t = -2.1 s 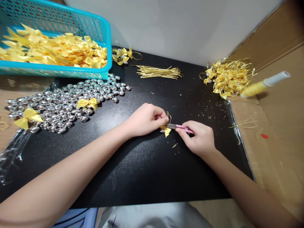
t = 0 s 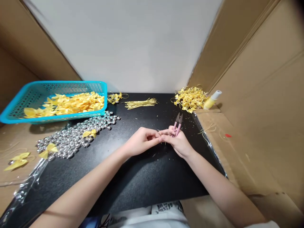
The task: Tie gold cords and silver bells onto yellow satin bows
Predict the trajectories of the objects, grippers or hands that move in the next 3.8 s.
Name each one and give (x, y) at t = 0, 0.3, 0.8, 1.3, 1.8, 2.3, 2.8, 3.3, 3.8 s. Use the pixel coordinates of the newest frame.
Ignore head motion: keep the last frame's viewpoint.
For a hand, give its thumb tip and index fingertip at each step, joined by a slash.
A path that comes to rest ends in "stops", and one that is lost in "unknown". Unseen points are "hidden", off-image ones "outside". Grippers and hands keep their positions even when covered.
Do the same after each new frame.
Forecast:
yellow satin bow with gold cord and silver bell: (146, 142) (146, 142) (145, 141) (145, 141) (145, 138) (150, 136) (147, 140) (147, 140) (149, 137)
pink thread snips: (178, 124) (184, 122) (191, 118) (180, 120) (180, 122) stops
left hand: (164, 140)/(157, 147) (165, 137)/(161, 140) (143, 132)/(139, 134) (148, 134)/(145, 138) (146, 130)/(145, 133) (148, 135)/(147, 136) (146, 142)/(146, 141) (147, 141)/(147, 141) (146, 141)/(148, 141)
right hand: (161, 136)/(174, 135) (167, 130)/(181, 131) (181, 122)/(187, 122) (179, 122)/(180, 123) (163, 133)/(167, 130) (151, 138)/(153, 144) (153, 139)/(154, 145) (152, 137)/(154, 143) (151, 140)/(151, 142)

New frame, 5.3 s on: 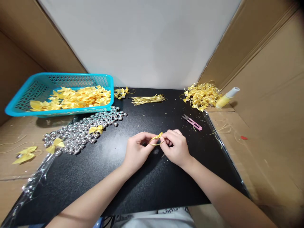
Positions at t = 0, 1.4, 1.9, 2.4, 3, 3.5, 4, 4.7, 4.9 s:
left hand: (158, 140)/(158, 140) (153, 138)/(153, 143) (148, 134)/(150, 136) (158, 141)/(158, 140) (156, 142)/(157, 141) (158, 140)/(157, 136) (156, 136)/(153, 143) (155, 141)/(157, 145) (156, 141)/(157, 145)
right hand: (162, 138)/(163, 145) (161, 140)/(164, 147) (161, 140)/(164, 147) (159, 141)/(162, 148) (160, 140)/(161, 145) (164, 136)/(166, 143) (164, 137)/(165, 146) (165, 144)/(163, 148) (164, 145)/(162, 148)

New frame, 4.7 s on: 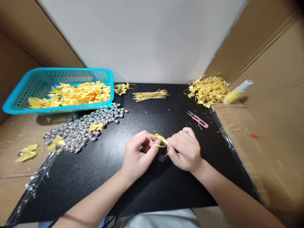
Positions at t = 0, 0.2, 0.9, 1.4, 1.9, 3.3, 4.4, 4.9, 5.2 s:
left hand: (159, 140)/(160, 144) (159, 140)/(160, 144) (157, 137)/(161, 143) (158, 139)/(160, 145) (159, 139)/(161, 142) (160, 136)/(159, 141) (161, 145)/(162, 141) (166, 143)/(164, 141) (164, 142)/(162, 140)
right hand: (169, 143)/(166, 148) (168, 144)/(166, 148) (167, 141)/(168, 150) (170, 137)/(169, 141) (168, 139)/(166, 142) (165, 139)/(164, 138) (163, 140)/(166, 144) (192, 119)/(195, 118) (194, 117)/(197, 119)

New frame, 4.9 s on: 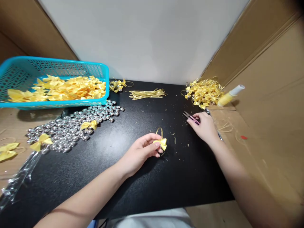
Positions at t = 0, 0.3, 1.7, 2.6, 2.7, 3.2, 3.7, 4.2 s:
pink thread snips: (193, 118) (191, 118) (171, 142) (173, 142) (173, 142) (171, 143) (171, 143) (185, 124)
right hand: (188, 120)/(191, 119) (189, 118)/(192, 120) (170, 144)/(171, 141) (172, 143)/(172, 140) (172, 144)/(172, 140) (171, 144)/(172, 142) (171, 144)/(172, 142) (183, 127)/(183, 122)

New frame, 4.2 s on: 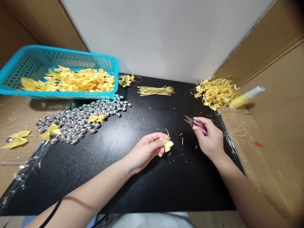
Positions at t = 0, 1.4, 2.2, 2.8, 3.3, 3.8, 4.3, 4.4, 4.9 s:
yellow satin bow with gold cord and silver bell: (168, 145) (169, 146) (169, 147) (169, 147) (168, 143) (167, 137) (165, 132) (164, 137) (166, 136)
pink thread snips: (196, 124) (185, 145) (180, 145) (179, 145) (197, 122) (197, 120) (202, 122) stops
left hand: (170, 141)/(168, 142) (170, 141)/(163, 141) (172, 143)/(165, 143) (173, 143)/(164, 142) (171, 141)/(165, 136) (168, 138)/(165, 138) (167, 134)/(162, 138) (166, 133)/(162, 141) (162, 132)/(159, 144)
right hand: (193, 127)/(193, 122) (185, 148)/(180, 143) (182, 148)/(177, 143) (181, 148)/(177, 144) (195, 123)/(194, 122) (194, 120)/(194, 118) (169, 129)/(168, 139) (169, 131)/(169, 139) (171, 134)/(169, 145)

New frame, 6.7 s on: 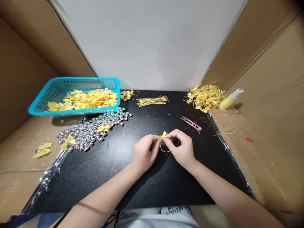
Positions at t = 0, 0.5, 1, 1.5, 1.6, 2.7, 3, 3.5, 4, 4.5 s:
yellow satin bow with gold cord and silver bell: (164, 136) (167, 145) (170, 147) (172, 145) (172, 147) (172, 137) (187, 124) (206, 87) hidden hidden
left hand: (160, 142)/(162, 141) (159, 138)/(160, 135) (165, 146)/(166, 142) (165, 142)/(165, 135) (168, 148)/(167, 136) (167, 143)/(165, 133) (161, 137)/(158, 132) (160, 137)/(158, 133) (160, 138)/(158, 134) (158, 136)/(154, 135)
right hand: (165, 138)/(166, 141) (166, 142)/(165, 142) (164, 146)/(163, 145) (171, 134)/(173, 138) (169, 137)/(173, 141) (175, 130)/(177, 136) (191, 114)/(191, 120) (202, 81)/(203, 81) (196, 83)/(198, 83) (194, 135)/(192, 134)

